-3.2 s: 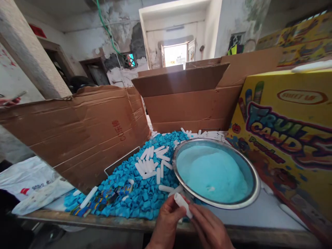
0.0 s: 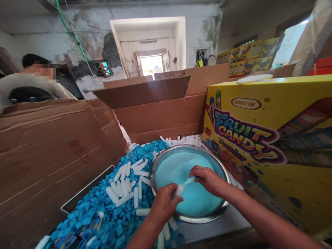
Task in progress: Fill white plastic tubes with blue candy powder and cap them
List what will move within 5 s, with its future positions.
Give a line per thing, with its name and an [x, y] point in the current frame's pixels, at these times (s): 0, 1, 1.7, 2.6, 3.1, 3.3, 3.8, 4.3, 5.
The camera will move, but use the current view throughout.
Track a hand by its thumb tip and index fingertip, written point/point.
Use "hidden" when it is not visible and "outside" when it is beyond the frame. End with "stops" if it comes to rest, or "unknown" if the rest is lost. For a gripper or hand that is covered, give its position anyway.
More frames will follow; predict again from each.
white plastic tube: [178, 191] [178, 191] [178, 191] [124, 212] [123, 241] [133, 242] outside outside outside
small clear plastic scoop: [189, 181] hidden hidden [188, 204] stops
blue plastic cap: hidden hidden hidden hidden hidden hidden [143, 234] outside outside
left hand: [179, 197]/[180, 198] [180, 197]/[179, 198] [180, 197]/[178, 197] [131, 216]/[132, 208] [129, 246]/[130, 237] outside/[141, 237] outside/[140, 244] outside outside
right hand: [194, 179]/[189, 181] [185, 179]/[184, 183] [183, 185]/[184, 185] [167, 228]/[164, 234] [154, 231]/[149, 223] [150, 236]/[144, 232] [145, 236]/[145, 236] [142, 244]/[150, 242] outside

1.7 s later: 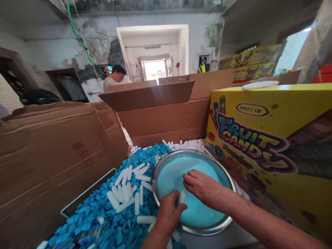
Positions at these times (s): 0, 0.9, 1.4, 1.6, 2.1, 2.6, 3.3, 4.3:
white plastic tube: [181, 199] [125, 219] outside outside outside outside outside outside
blue plastic cap: hidden hidden hidden hidden [144, 244] outside outside outside
left hand: [183, 204]/[181, 205] [133, 224]/[133, 214] outside/[131, 245] outside/[142, 246] outside outside outside outside
right hand: [187, 192]/[187, 192] [169, 238]/[166, 244] [156, 241]/[150, 231] [151, 245]/[145, 241] [146, 245]/[146, 245] outside outside outside

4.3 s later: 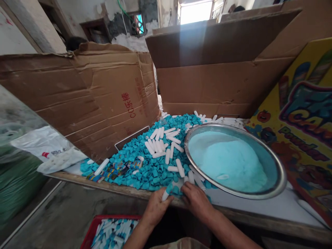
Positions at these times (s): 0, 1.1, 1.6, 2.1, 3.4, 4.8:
white plastic tube: [165, 196] [176, 206] [175, 215] hidden hidden hidden
blue plastic cap: [169, 189] [183, 203] [181, 211] hidden hidden hidden
white plastic tube: hidden hidden hidden hidden [190, 184] [181, 188]
left hand: [172, 196]/[173, 197] [180, 213]/[179, 207] [183, 224]/[182, 217] unknown
right hand: [186, 195]/[182, 195] [183, 203]/[186, 203] [181, 213]/[184, 215] [187, 207]/[184, 203] [232, 171]/[223, 172] [226, 169]/[223, 174]

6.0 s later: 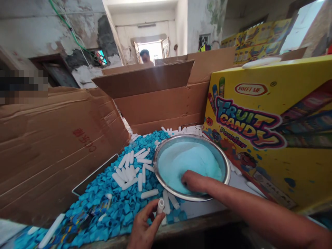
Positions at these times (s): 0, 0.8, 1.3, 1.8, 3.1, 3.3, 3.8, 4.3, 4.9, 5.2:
small clear plastic scoop: [186, 175] [191, 169] [191, 170] hidden [190, 175] [190, 177] [191, 183] stops
white plastic tube: [160, 207] [177, 176] [183, 177] [182, 173] [167, 177] [150, 191] [143, 219] [145, 220] [130, 229] [131, 231]
left hand: [164, 213]/[163, 203] [177, 181]/[178, 174] [183, 181]/[186, 180] [183, 178]/[184, 177] [169, 182]/[170, 173] [153, 197]/[154, 188] [146, 224]/[147, 214] [149, 227]/[150, 216] [135, 232]/[134, 222] [135, 236]/[135, 226]
right hand: [190, 187]/[186, 191] [198, 173]/[191, 171] [199, 168]/[193, 171] [193, 161]/[189, 165] [198, 171]/[191, 171] [184, 187]/[181, 185] [172, 219]/[171, 215] [177, 221]/[172, 220] [151, 222]/[153, 219] [154, 225]/[151, 220]

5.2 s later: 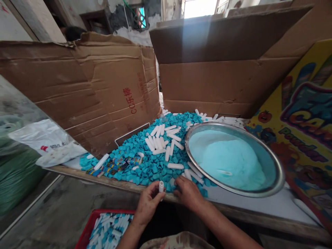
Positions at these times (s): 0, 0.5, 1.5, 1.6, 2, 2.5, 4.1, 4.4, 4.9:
white plastic tube: [161, 187] [158, 187] [168, 189] [169, 189] [174, 195] [181, 197] [177, 209] [181, 211] [120, 231]
blue plastic cap: hidden hidden [181, 182] [180, 181] [179, 189] [185, 192] [185, 206] [187, 209] [128, 225]
left hand: [165, 192]/[164, 185] [162, 191]/[161, 184] [171, 193]/[173, 188] [172, 194]/[174, 191] [178, 201]/[179, 203] [176, 202]/[181, 198] [179, 212]/[182, 208] [177, 214]/[182, 209] [121, 240]/[124, 231]
right hand: [178, 191]/[175, 187] [173, 178]/[169, 175] [180, 183]/[181, 181] [181, 182]/[182, 181] [179, 190]/[182, 190] [183, 193]/[186, 197] [189, 201]/[193, 203] [187, 208]/[191, 211] [179, 214]/[175, 209]

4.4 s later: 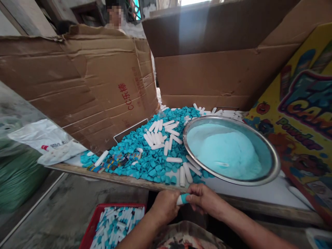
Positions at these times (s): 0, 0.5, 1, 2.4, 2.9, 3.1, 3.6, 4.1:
small clear plastic scoop: [223, 164] [223, 164] [223, 164] hidden hidden hidden [214, 152] hidden
white plastic tube: [179, 201] [122, 221] hidden hidden hidden hidden hidden hidden
blue plastic cap: [185, 199] [130, 215] hidden hidden hidden hidden hidden hidden
white plastic tube: hidden hidden hidden hidden hidden hidden [179, 175] [186, 175]
left hand: [176, 204]/[180, 199] [123, 228]/[126, 221] [152, 184]/[156, 178] unknown
right hand: [185, 198]/[189, 200] [178, 203]/[173, 199] [181, 162]/[176, 161] unknown

